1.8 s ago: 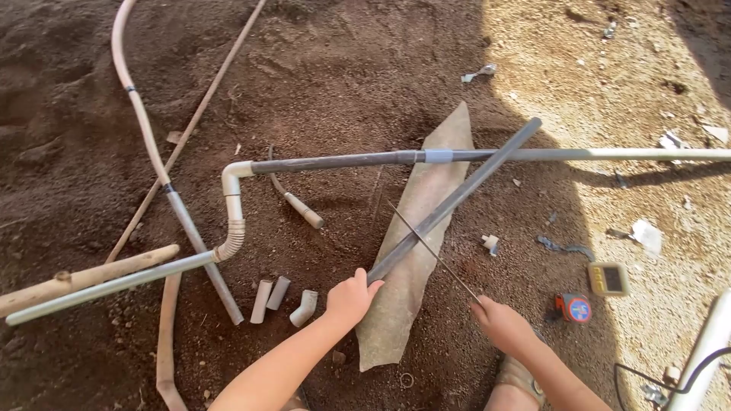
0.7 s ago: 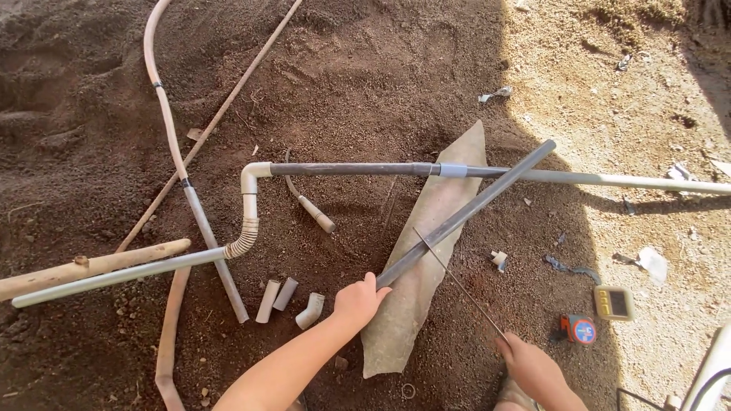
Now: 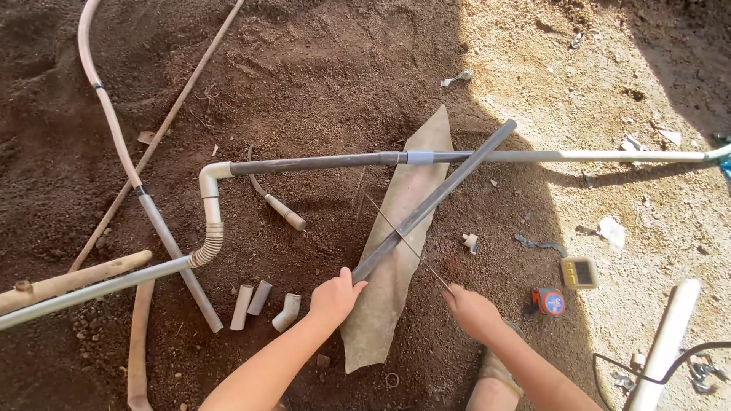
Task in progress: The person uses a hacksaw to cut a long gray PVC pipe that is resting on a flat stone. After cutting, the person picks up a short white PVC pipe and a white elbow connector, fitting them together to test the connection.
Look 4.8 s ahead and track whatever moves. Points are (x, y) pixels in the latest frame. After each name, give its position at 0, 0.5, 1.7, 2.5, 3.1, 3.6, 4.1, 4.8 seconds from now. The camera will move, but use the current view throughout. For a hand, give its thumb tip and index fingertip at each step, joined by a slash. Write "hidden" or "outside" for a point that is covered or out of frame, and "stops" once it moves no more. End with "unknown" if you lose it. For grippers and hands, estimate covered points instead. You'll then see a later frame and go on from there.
hacksaw blade: (409, 243) (408, 242) (418, 258) (394, 232) (387, 232) (402, 248) (398, 241) (395, 239)
right hand: (449, 293)/(454, 302) (452, 299)/(453, 302) (461, 306)/(466, 320) (432, 283)/(437, 293) (428, 277)/(434, 286) (448, 293)/(453, 300) (443, 288)/(448, 302) (444, 284)/(450, 293)

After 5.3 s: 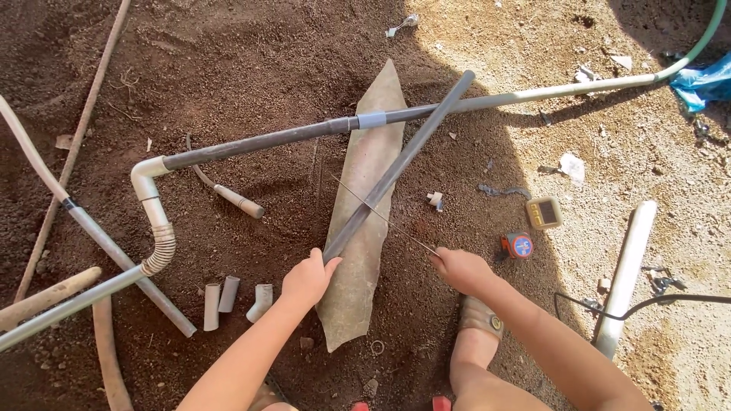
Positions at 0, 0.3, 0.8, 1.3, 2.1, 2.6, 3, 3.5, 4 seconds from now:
hacksaw blade: (386, 218) (380, 217) (374, 211) (365, 206) (383, 218) (371, 204) (372, 207) (372, 208) (390, 218)
right hand: (434, 259)/(443, 265) (430, 260)/(437, 267) (425, 256)/(432, 265) (413, 250)/(419, 259) (430, 262)/(437, 273) (415, 250)/(427, 260) (412, 254)/(419, 268) (415, 254)/(424, 267) (436, 261)/(445, 274)

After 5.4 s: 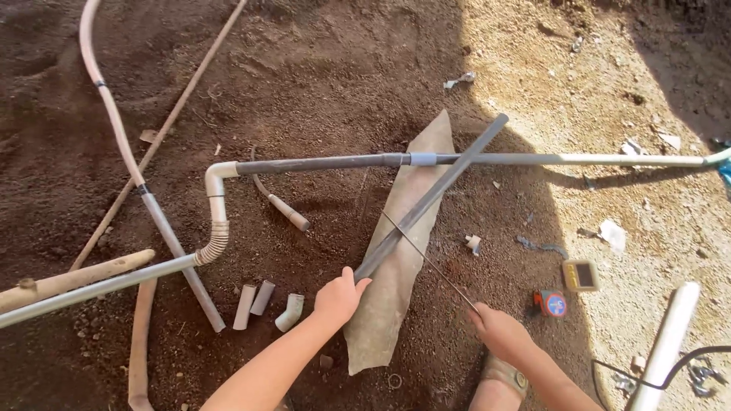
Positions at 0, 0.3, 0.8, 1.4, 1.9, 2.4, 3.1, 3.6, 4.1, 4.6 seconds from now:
hacksaw blade: (431, 263) (414, 247) (434, 272) (432, 263) (405, 243) (397, 233) (412, 238) (390, 236) (390, 234) (407, 238)
long gray PVC pipe: (410, 218) (413, 224) (412, 223) (412, 216) (406, 215) (406, 216) (418, 239) (402, 228) (399, 233) (397, 226)
left hand: (368, 280)/(347, 286) (369, 285)/(349, 288) (369, 283)/(348, 286) (370, 282)/(349, 283) (363, 280)/(343, 285) (362, 283)/(343, 285) (371, 284)/(351, 284) (356, 288)/(342, 300) (325, 341)/(316, 349) (324, 308)/(309, 322)
right hand: (471, 317)/(480, 323) (453, 298)/(459, 305) (476, 331)/(485, 338) (474, 313)/(481, 326) (447, 293)/(453, 304) (436, 275)/(442, 288) (442, 290)/(447, 302) (432, 277)/(436, 291) (430, 278)/(439, 288) (446, 288)/(453, 299)

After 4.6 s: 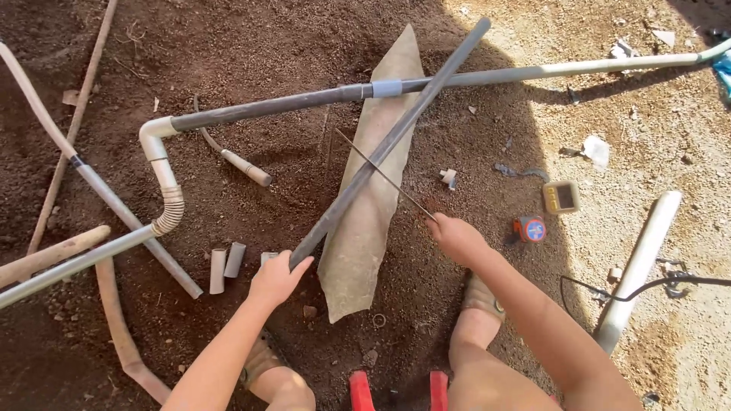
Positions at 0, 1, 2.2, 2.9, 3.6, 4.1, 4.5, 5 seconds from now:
hacksaw blade: (386, 175) (383, 170) (399, 184) (373, 156) (389, 174) (400, 187) (385, 169) (406, 192)
long gray PVC pipe: (375, 162) (381, 157) (386, 143) (386, 151) (385, 162) stops
left hand: (306, 257)/(294, 272) (316, 235)/(297, 240) (350, 196)/(333, 200) (354, 200)/(335, 200) (355, 203)/(336, 200) stops
right hand: (431, 222)/(438, 233) (429, 211)/(434, 226) (442, 231)/(446, 245) (414, 204)/(418, 221) (424, 225)/(428, 238) (438, 243)/(439, 252) (420, 218)/(421, 231) (437, 248)/(444, 255)

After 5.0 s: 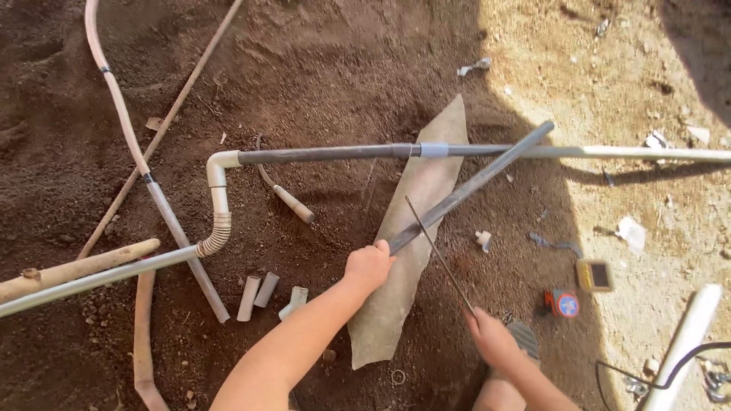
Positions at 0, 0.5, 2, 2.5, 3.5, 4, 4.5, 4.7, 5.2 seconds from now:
hacksaw blade: (440, 255) (431, 235) (419, 229) (437, 250) (416, 224) (421, 229) (463, 230) (461, 231) (455, 228)
long gray PVC pipe: (426, 221) (429, 219) (427, 210) (425, 203) (422, 209) (419, 210) (410, 210) (408, 205) (409, 202)
left hand: (392, 256)/(375, 249) (395, 257)/(379, 254) (390, 258)/(372, 259) (390, 252)/(371, 253) (386, 256)/(370, 253) (386, 256)/(370, 252) (373, 265)/(354, 246) (353, 273)/(340, 262) (368, 271)/(354, 283)
right hand: (467, 317)/(473, 325) (460, 293)/(464, 304) (459, 276)/(462, 293) (478, 301)/(484, 315) (452, 280)/(456, 291) (460, 285)/(463, 296) (487, 298)/(480, 305) (486, 298)/(480, 305) (481, 294)/(477, 301)

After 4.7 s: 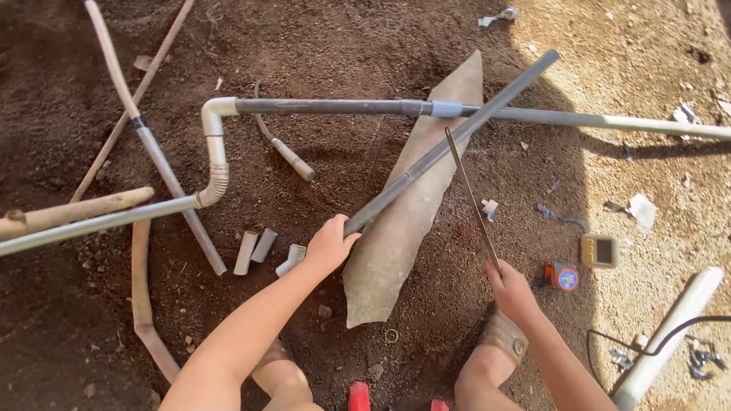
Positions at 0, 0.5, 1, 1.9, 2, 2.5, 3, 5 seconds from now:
hacksaw blade: (473, 199) (466, 195) (461, 204) (477, 190) (489, 183) (517, 198) (508, 194) (515, 190)
short white PVC pipe: (246, 253) (246, 253) (246, 253) (246, 253) (246, 253) (240, 251) (230, 246) (273, 170)
bent pipe assembly with white elbow: (328, 106) (328, 106) (328, 106) (328, 106) (328, 106) (328, 106) (328, 106) (375, 70)
left hand: (357, 234)/(345, 222) (373, 233)/(358, 244) (365, 239)/(346, 247) (231, 233)/(217, 228) (234, 245)/(217, 240) (245, 259)/(234, 254) (237, 253)/(221, 243) (283, 171)/(273, 158)
right hand: (492, 268)/(484, 275) (486, 264)/(482, 270) (483, 270)/(480, 274) (491, 259)/(489, 264) (494, 252)/(495, 259) (495, 261)/(497, 258) (501, 252)/(509, 250) (491, 254)/(503, 237)

